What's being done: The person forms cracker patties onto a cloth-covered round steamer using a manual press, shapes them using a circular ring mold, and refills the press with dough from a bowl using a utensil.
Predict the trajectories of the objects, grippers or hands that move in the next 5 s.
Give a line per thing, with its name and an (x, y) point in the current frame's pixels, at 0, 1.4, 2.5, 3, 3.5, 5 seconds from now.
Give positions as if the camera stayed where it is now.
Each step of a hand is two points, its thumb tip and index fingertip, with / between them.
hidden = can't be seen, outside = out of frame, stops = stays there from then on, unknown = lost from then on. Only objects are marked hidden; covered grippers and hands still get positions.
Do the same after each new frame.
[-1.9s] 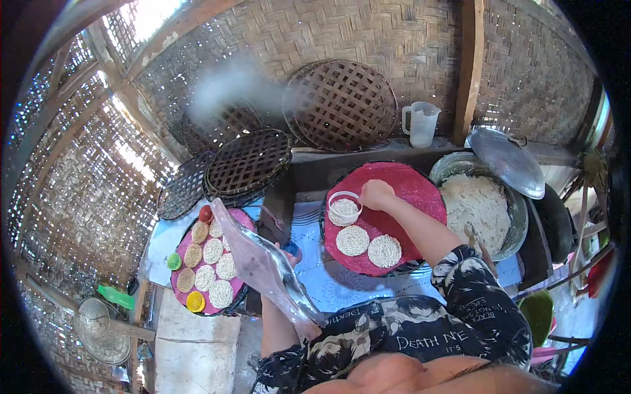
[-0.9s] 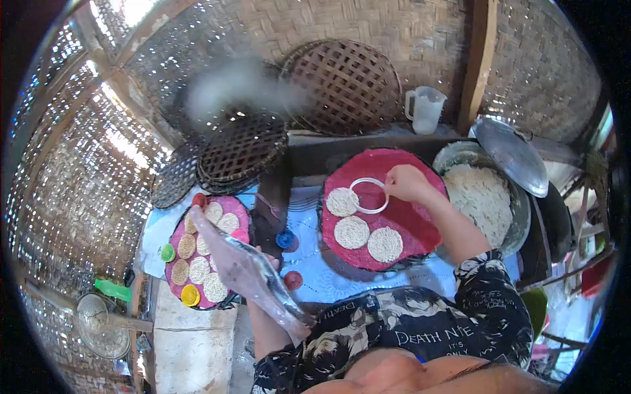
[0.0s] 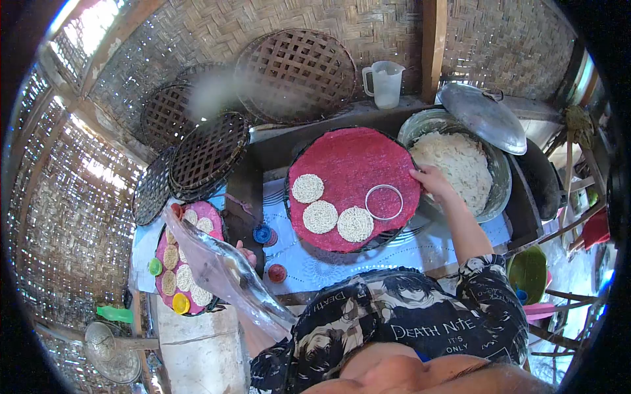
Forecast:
white ring mold: (384, 202) (384, 202) (384, 202) (384, 202) (384, 202) (336, 196)
metal press body: (244, 274) (342, 221) (334, 221) (331, 222) (297, 217) (271, 246)
wooden press plunger: (219, 271) (363, 198) (346, 208) (343, 212) (301, 200) (253, 242)
left hand: (224, 252)/(237, 245) (252, 162)/(289, 144) (264, 179)/(285, 174) (262, 180)/(282, 174) (309, 206)/(302, 196) (256, 230)/(261, 215)
right hand: (413, 169)/(413, 168) (400, 195)/(387, 236) (375, 213)/(390, 230) (373, 223)/(390, 230) (347, 208)/(342, 205) (350, 180)/(359, 178)

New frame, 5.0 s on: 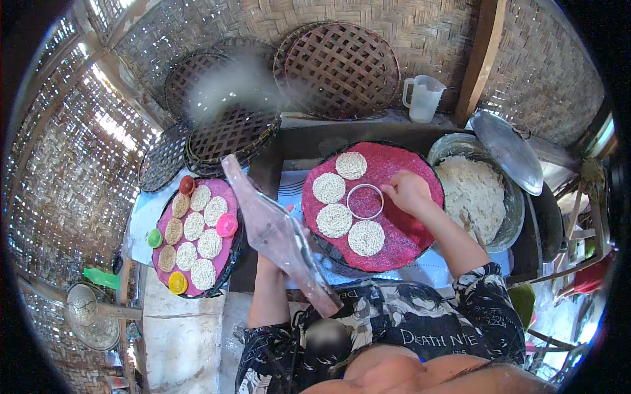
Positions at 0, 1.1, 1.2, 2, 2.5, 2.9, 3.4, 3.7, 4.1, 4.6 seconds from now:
metal press body: (294, 241) (454, 202) (470, 189) (335, 209) (291, 253) (273, 250) (345, 258) (331, 245) (309, 236) (322, 227)
wooden press plunger: (276, 234) (535, 199) (515, 194) (410, 220) (382, 244) (363, 266) (340, 275) (330, 279) (320, 283) (312, 274)
wooden-handled dough spatula: (477, 234) (477, 234) (478, 227) (481, 184) (462, 196) (493, 219) (437, 225) (383, 235) (416, 206) (385, 226)
left hand: (283, 223)/(289, 207) (471, 200)/(476, 179) (492, 198)/(493, 180) (355, 210)/(354, 195) (318, 258)/(310, 232) (322, 256)/(302, 212) (360, 260)/(357, 226) (340, 240)/(334, 216) (315, 227)/(310, 210) (321, 220)/(316, 209)
right hand: (384, 188)/(392, 188) (564, 218)/(571, 219) (517, 225)/(524, 215) (492, 194)/(489, 192) (471, 206)/(470, 205) (499, 227)/(496, 224) (474, 247)/(462, 226) (427, 264)/(412, 250) (474, 246)/(487, 234) (434, 251)/(428, 241)

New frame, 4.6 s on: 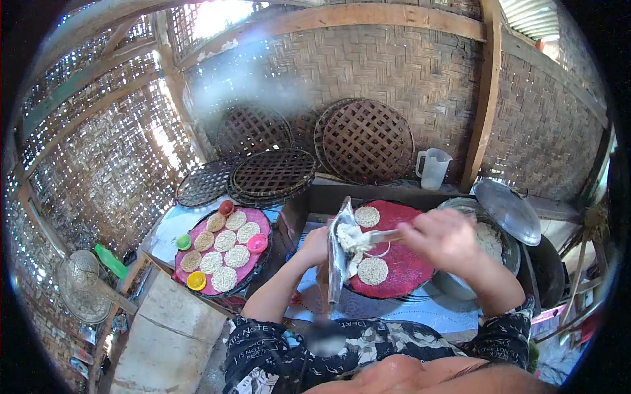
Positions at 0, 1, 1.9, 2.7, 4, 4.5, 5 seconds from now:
metal press body: (339, 249) (341, 247) (344, 252) (367, 220) (367, 203) (364, 233) (363, 233)
wooden press plunger: (324, 288) (327, 283) (326, 283) (384, 261) (423, 252) (419, 223) (386, 217)
wooden-handled dough spatula: (386, 235) (380, 233) (377, 239) (418, 220) (486, 286) stops
left hand: (340, 242)/(337, 236) (339, 240)/(336, 230) (342, 245)/(339, 239) (355, 204)/(365, 200) (388, 225)/(391, 196) (375, 245)/(381, 223) (378, 259)/(379, 232)
right hand: (418, 241)/(412, 229) (392, 235)/(405, 229) (404, 246)/(393, 236) (433, 239)/(440, 231) (454, 243)/(405, 247) (419, 239)/(428, 196) (386, 268)/(392, 219)

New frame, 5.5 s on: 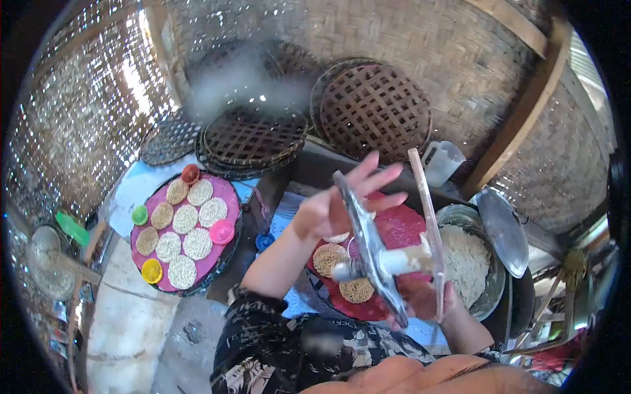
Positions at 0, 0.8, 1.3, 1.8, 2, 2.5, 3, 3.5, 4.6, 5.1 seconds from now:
white ring mold: (356, 247) (356, 247) (356, 247) (356, 247) (356, 247) (356, 247) (364, 249) (368, 247) (396, 280) (343, 290)
metal press body: (368, 248) (379, 239) (365, 224) (372, 238) (364, 232) (393, 222) (286, 250) (278, 265) stops
wooden press plunger: (426, 246) (405, 224) (386, 217) (392, 234) (381, 233) (414, 217) (265, 240) (253, 253) (248, 257) (251, 259)
left hand: (331, 236)/(386, 169) (336, 162)/(366, 159) (317, 151)/(345, 148) (330, 166)/(354, 172) (322, 159)/(347, 165) (354, 187)/(379, 186) (284, 231)/(285, 230) (277, 241)/(279, 238) stops
right hand: (452, 282)/(388, 283) (437, 240)/(411, 259) (410, 237)/(396, 243) (414, 257)/(404, 254) (400, 259)/(396, 253) (428, 255)/(414, 240) (382, 239)/(388, 241) (385, 240)/(391, 241) (416, 273)/(421, 275) (421, 276)/(427, 278)

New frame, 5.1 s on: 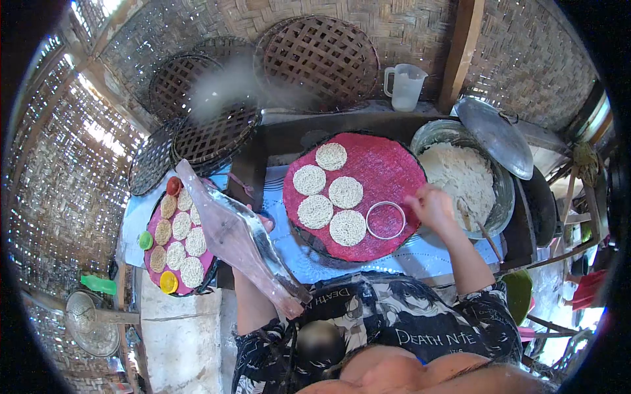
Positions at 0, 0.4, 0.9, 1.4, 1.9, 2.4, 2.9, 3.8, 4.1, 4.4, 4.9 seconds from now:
white ring mold: (385, 220) (385, 220) (385, 220) (385, 220) (385, 220) (385, 220) (385, 220) (385, 220) (385, 220) (335, 235) (336, 232)
metal press body: (256, 234) (261, 236) (277, 235) (317, 211) (340, 224) (315, 218) (326, 230) (318, 201) (285, 219) (262, 232) (262, 232)
wooden press plunger: (233, 234) (232, 236) (253, 232) (339, 197) (356, 208) (329, 207) (344, 224) (332, 195) (277, 215) (244, 232) (245, 233)
left hand: (247, 211)/(254, 207) (246, 212)/(254, 207) (256, 215)/(264, 210) (311, 211)/(317, 184) (256, 169)/(285, 153) (236, 166)/(261, 152) (255, 174)/(280, 171) (332, 217)/(326, 196) (291, 207)/(280, 198) (273, 222)/(255, 215) (273, 225)/(258, 215)
right hand: (410, 200)/(418, 201) (421, 197)/(420, 195) (405, 265)/(408, 272) (379, 232)/(360, 252) (388, 207)/(386, 239) (360, 215)/(369, 235) (375, 231)/(386, 251) (369, 214)/(356, 208) (351, 221)/(358, 219) (354, 226)/(358, 224) (357, 223)/(361, 221)

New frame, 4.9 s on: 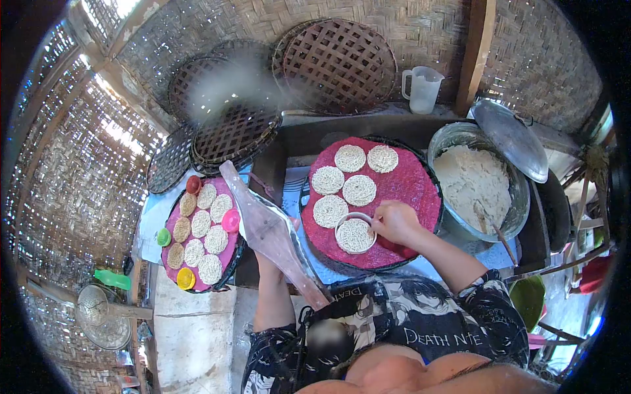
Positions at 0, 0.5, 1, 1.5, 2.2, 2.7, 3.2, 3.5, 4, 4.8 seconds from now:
white ring mold: (356, 231) (388, 213) stops
metal press body: (284, 230) (286, 228) (293, 224) (430, 194) (472, 252) (475, 196) (456, 187) (439, 191) (426, 196) (469, 197)
wooden press plunger: (266, 230) (266, 226) (285, 222) (471, 186) (509, 294) (528, 188) (495, 207) (480, 209) (467, 210) (476, 224)
wooden-handled dough spatula: (495, 230) (495, 230) (495, 230) hidden hidden hidden (510, 207) (495, 165) (470, 173) (525, 191)
left hand: (295, 223)/(280, 214) (291, 220)/(284, 213) (308, 217)/(291, 203) (434, 190)/(428, 189) (445, 253)/(442, 249) (498, 202)/(497, 177) (471, 198)/(466, 177) (460, 201)/(457, 187) (445, 208)/(445, 191) (479, 197)/(469, 172)
right hand: (376, 223)/(381, 222) (408, 208)/(413, 207) (403, 200)/(411, 195) (403, 214)/(443, 162) (490, 297)/(512, 276) (561, 217)/(566, 209) (524, 213)/(522, 207) (510, 176)/(509, 176) (480, 181)/(479, 179) (543, 199)/(532, 190)

